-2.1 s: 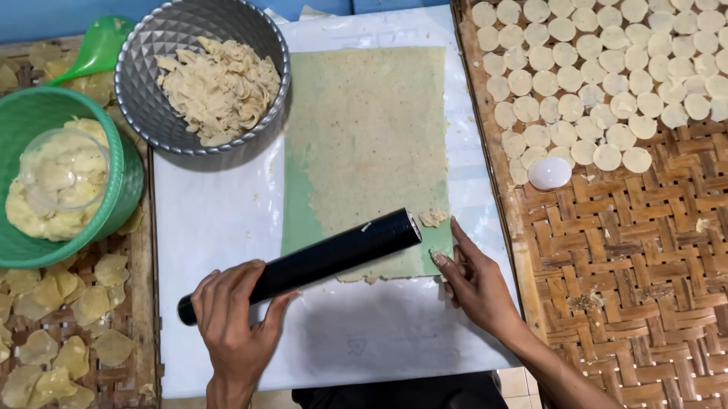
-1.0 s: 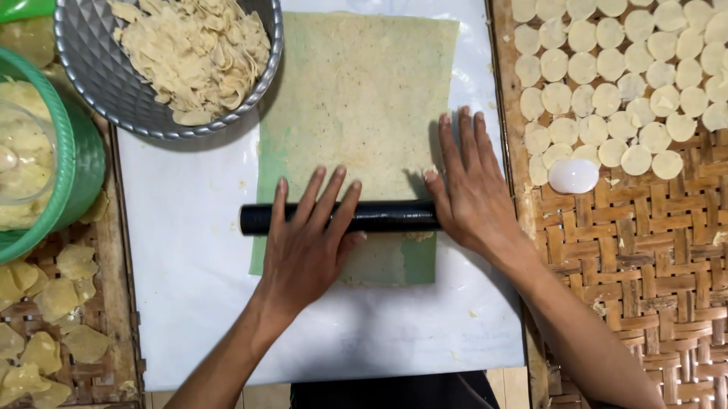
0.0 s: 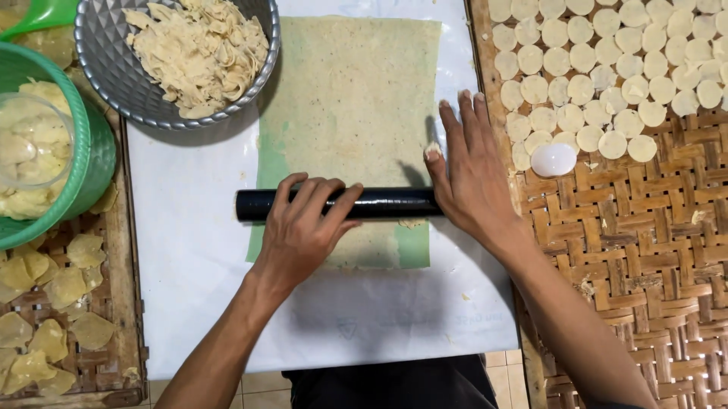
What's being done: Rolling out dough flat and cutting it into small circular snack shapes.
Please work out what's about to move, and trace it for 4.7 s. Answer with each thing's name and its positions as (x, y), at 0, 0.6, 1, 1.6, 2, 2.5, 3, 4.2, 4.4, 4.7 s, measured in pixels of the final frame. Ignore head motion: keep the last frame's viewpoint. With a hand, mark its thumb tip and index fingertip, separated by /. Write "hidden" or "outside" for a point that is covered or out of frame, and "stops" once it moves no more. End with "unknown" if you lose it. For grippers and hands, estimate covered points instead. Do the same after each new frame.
black rolling pin: (350, 203) (354, 205) (357, 181) (360, 176) (370, 171) (359, 172) (359, 210) (354, 219) (350, 203) (354, 208)
left hand: (361, 221)/(361, 187) (362, 220)/(362, 189) (380, 178)/(358, 129) (370, 169)/(355, 134) (381, 186)/(375, 160) (376, 162)/(345, 121) (377, 221)/(343, 167) (367, 238)/(355, 200) (374, 214)/(348, 180) (375, 183)/(347, 136)
right hand: (429, 151)/(441, 106) (420, 167)/(440, 120) (426, 111)/(451, 70) (444, 74)/(458, 48) (461, 69)/(463, 47) (407, 105)/(424, 68) (406, 212)/(433, 151) (444, 186)/(441, 162) (407, 146)/(420, 114) (411, 177)/(429, 122)

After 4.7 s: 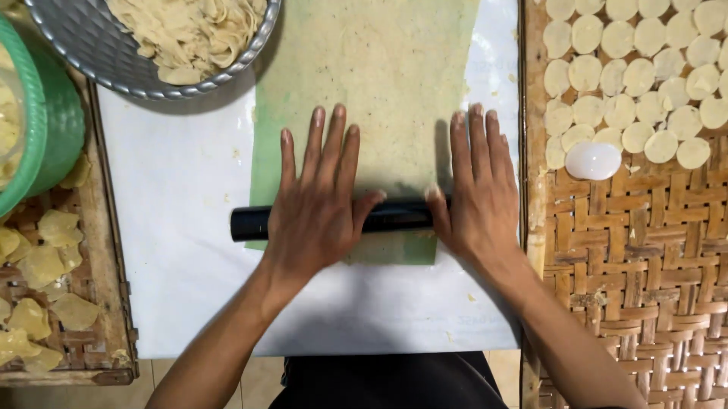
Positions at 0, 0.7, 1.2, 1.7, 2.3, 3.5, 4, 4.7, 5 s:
black rolling pin: (358, 217) (378, 277) (381, 317) (342, 285) (346, 302) (312, 258) (312, 262) stops
left hand: (385, 193)/(357, 128) (398, 349)/(379, 295) (373, 332)/(362, 313) (320, 302)/(312, 280) (333, 299)/(348, 289) (337, 310)/(303, 309) (335, 311)/(310, 305) (338, 312)/(317, 297) (336, 310)/(316, 299)
right hand: (428, 183)/(459, 117) (439, 343)/(470, 283) (537, 290)/(520, 260) (476, 268)/(499, 243) (440, 320)/(436, 293) (456, 260)/(463, 244) (433, 246)/(422, 228) (426, 241)/(430, 233) (427, 246)/(427, 232)

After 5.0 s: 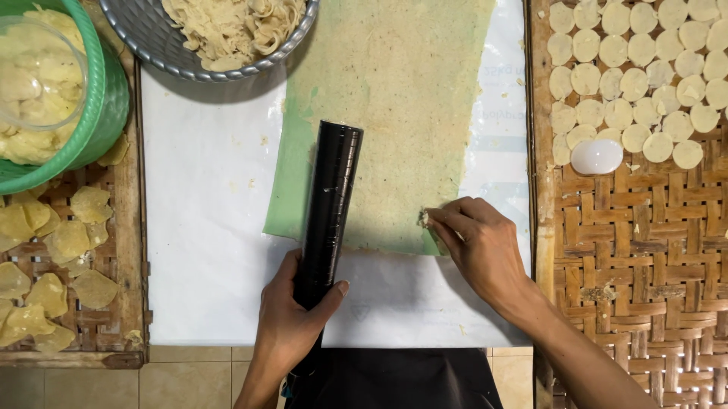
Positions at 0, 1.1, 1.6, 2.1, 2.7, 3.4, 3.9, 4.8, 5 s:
black rolling pin: (324, 240) (328, 241) (329, 242) (330, 241) (334, 239) (329, 242) (374, 227) (374, 203) (380, 224)
left hand: (342, 285)/(322, 275) (349, 287)/(337, 268) (348, 288)/(338, 265) (349, 286)/(338, 264) (351, 286)/(341, 265) (351, 286)/(333, 270) (384, 252)/(362, 210) (404, 189)/(368, 127) (407, 241)/(372, 184)
right hand: (430, 225)/(429, 211) (453, 215)/(440, 192) (428, 218)/(434, 210) (424, 229)/(425, 213) (450, 251)/(453, 247) (416, 254)/(425, 221) (421, 291)/(425, 258) (435, 166)/(452, 99) (441, 222)/(458, 158)

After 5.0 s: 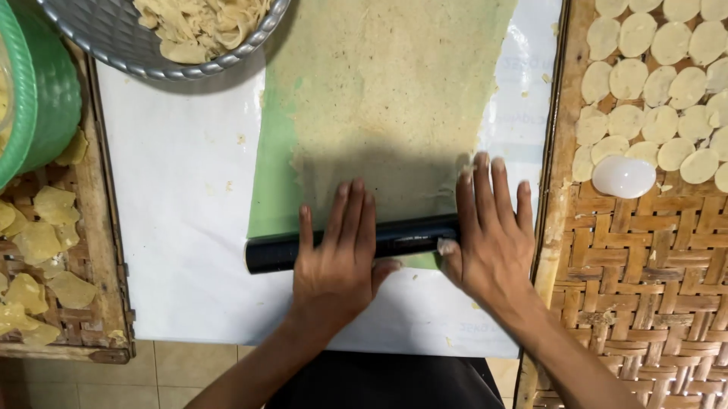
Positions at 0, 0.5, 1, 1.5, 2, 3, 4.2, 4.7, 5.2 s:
black rolling pin: (375, 241) (391, 277) (401, 333) (370, 226) (368, 225) (413, 328) (270, 233) (274, 238) (246, 244)
green plastic sheet with flattened dough: (374, 111) (374, 111) (374, 111) (374, 111) (374, 111) (374, 111) (398, 109) (408, 114) (408, 113)
small scrap of dough: hidden hidden hidden hidden hidden hidden (392, 262) (398, 261) (429, 262)
left hand: (405, 259)/(370, 196) (400, 341)/(392, 301) (395, 345)/(384, 322) (391, 232)/(361, 174) (392, 229)/(352, 168) (398, 362)/(374, 327) (320, 285)/(313, 239) (321, 291)/(319, 247) (294, 294)/(296, 238)
right hand: (442, 246)/(467, 170) (459, 327)/(470, 274) (520, 359)/(523, 294) (424, 161)/(449, 98) (432, 188)/(464, 106) (501, 343)/(538, 312) (400, 281)/(389, 259) (405, 270)/(390, 257) (438, 265)/(424, 264)

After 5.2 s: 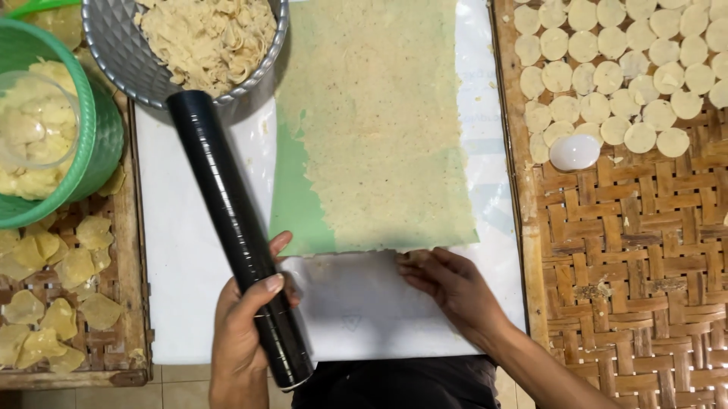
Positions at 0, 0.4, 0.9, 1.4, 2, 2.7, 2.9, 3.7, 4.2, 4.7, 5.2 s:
black rolling pin: (240, 241) (213, 248) (212, 254) (219, 257) (223, 258) (228, 264) (231, 264) (286, 251) (311, 256) (289, 245) (301, 245)
green plastic sheet with flattened dough: (370, 122) (359, 132) (357, 136) (357, 136) (357, 136) (357, 136) (357, 136) (374, 123) (370, 114) stops
small scrap of dough: (414, 258) (460, 191) (458, 158) (457, 127) (477, 71) (473, 201) (478, 201) (457, 185) (347, 194) (349, 199) (348, 204)
left hand: (281, 279)/(286, 240) (243, 285)/(258, 246) (229, 285)/(259, 243) (226, 281)/(261, 244) (231, 278)/(265, 245) (234, 283)/(268, 250) (244, 282)/(271, 251) (317, 278)/(321, 252) (338, 284)/(339, 255) (317, 289)/(312, 275) (325, 289)/(318, 273)
right hand: (422, 259)/(410, 260) (470, 198)/(461, 193) (464, 165)/(460, 160) (460, 126)/(457, 129) (474, 80)/(471, 80) (479, 208)/(472, 194) (485, 212)/(478, 198) (469, 189)/(473, 179) (374, 205)/(346, 183) (387, 212)/(350, 189) (348, 203)/(349, 199)

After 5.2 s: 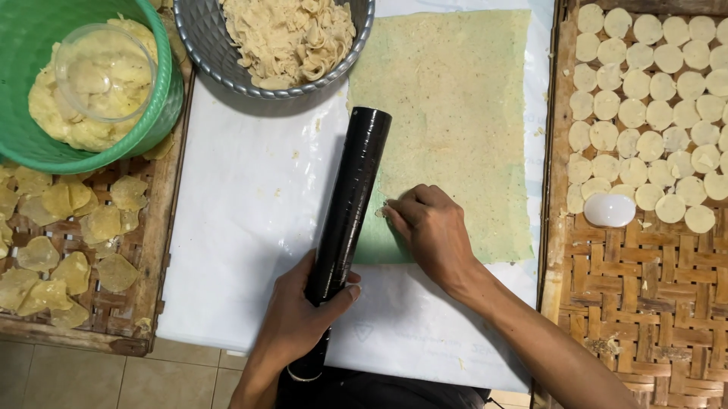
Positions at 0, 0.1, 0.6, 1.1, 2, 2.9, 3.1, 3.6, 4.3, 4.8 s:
black rolling pin: (338, 242) (338, 241) (360, 205) (357, 215) (350, 208) (380, 226) (378, 236) (363, 200) (346, 209) (366, 218)
left hand: (355, 289)/(348, 272) (355, 287)/(347, 272) (357, 239)/(334, 203) (355, 241)/(343, 202) (342, 233)/(337, 195) (393, 286)/(364, 226) (379, 280)/(358, 241) (343, 249)/(316, 219) (330, 254)/(306, 226) (352, 249)/(340, 216)
right hand: (386, 210)/(386, 207) (384, 210)/(390, 210) (392, 254)/(382, 222) (389, 253)/(384, 222) (424, 224)/(417, 212) (393, 238)/(402, 185) (414, 263)/(427, 213) (472, 245)/(477, 232) (401, 225)/(406, 220) (386, 265)/(397, 222)

